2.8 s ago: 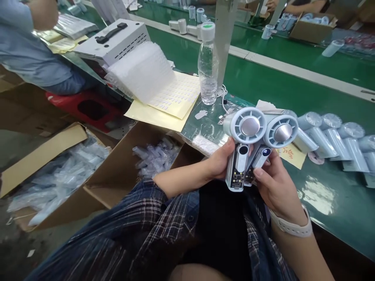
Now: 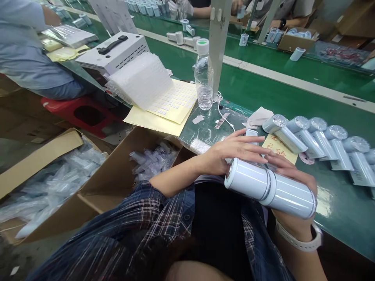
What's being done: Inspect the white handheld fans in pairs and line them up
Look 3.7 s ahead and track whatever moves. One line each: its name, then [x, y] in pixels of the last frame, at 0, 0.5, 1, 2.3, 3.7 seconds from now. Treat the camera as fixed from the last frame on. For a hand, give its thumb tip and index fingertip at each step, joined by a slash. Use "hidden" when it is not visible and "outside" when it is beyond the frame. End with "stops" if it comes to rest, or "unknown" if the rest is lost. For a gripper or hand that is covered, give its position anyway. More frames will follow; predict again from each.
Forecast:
white handheld fan: [247, 178] [142, 127] [219, 116] [241, 141] [274, 158]
white handheld fan: [291, 197] [321, 179] [347, 163] [293, 162] [306, 150]
left hand: [256, 170]/[265, 169] [213, 122]/[212, 115] [230, 126]/[229, 120] [249, 156]/[244, 143] [269, 152]/[263, 137]

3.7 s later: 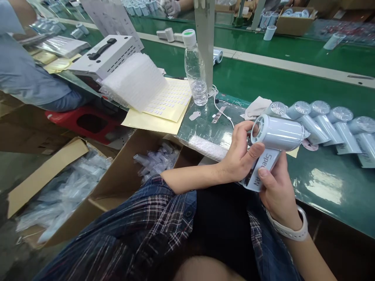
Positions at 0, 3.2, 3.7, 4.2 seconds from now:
white handheld fan: [217, 56] [217, 56] [221, 62] [226, 68]

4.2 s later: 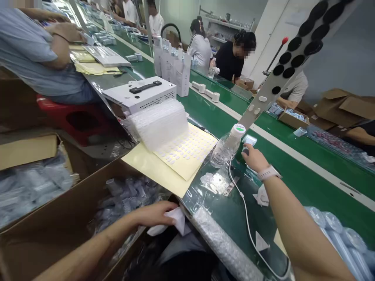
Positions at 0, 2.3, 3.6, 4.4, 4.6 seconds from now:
white handheld fan: [249, 143] [267, 238] stops
white tissue: [171, 222] outside outside outside outside
left hand: [182, 225]/[179, 218] outside outside outside unknown
right hand: [242, 153]/[242, 147] outside outside outside unknown

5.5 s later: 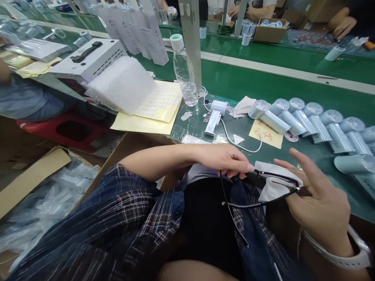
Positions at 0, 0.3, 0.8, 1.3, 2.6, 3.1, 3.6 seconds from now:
black-framed eyeglasses: [261, 175] [253, 141] [252, 139] [233, 123] [273, 165] [268, 161] [264, 159]
white tissue: [275, 181] [288, 160] [260, 153] [254, 150] [279, 171] [270, 169] [261, 168]
left hand: [262, 175]/[239, 179] [253, 138]/[253, 149] [252, 137]/[253, 143] [231, 117]/[236, 122] [272, 173]/[272, 177] [268, 168]/[275, 171] [266, 163]/[265, 168]
right hand: [282, 176]/[292, 146] [290, 156]/[308, 149] [276, 149]/[277, 142] [261, 157]/[261, 144] [255, 176]/[270, 153] unknown

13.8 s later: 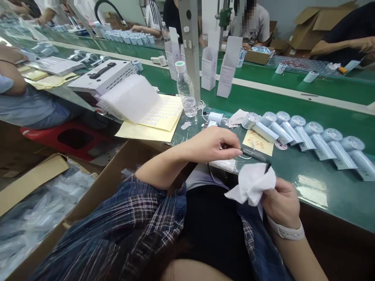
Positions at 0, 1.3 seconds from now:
black-framed eyeglasses: [249, 154] [278, 151]
white tissue: [253, 184] [292, 166]
left hand: [241, 145]/[231, 151] [255, 176]/[254, 170]
right hand: [264, 185]/[260, 185] [258, 180]/[256, 170]

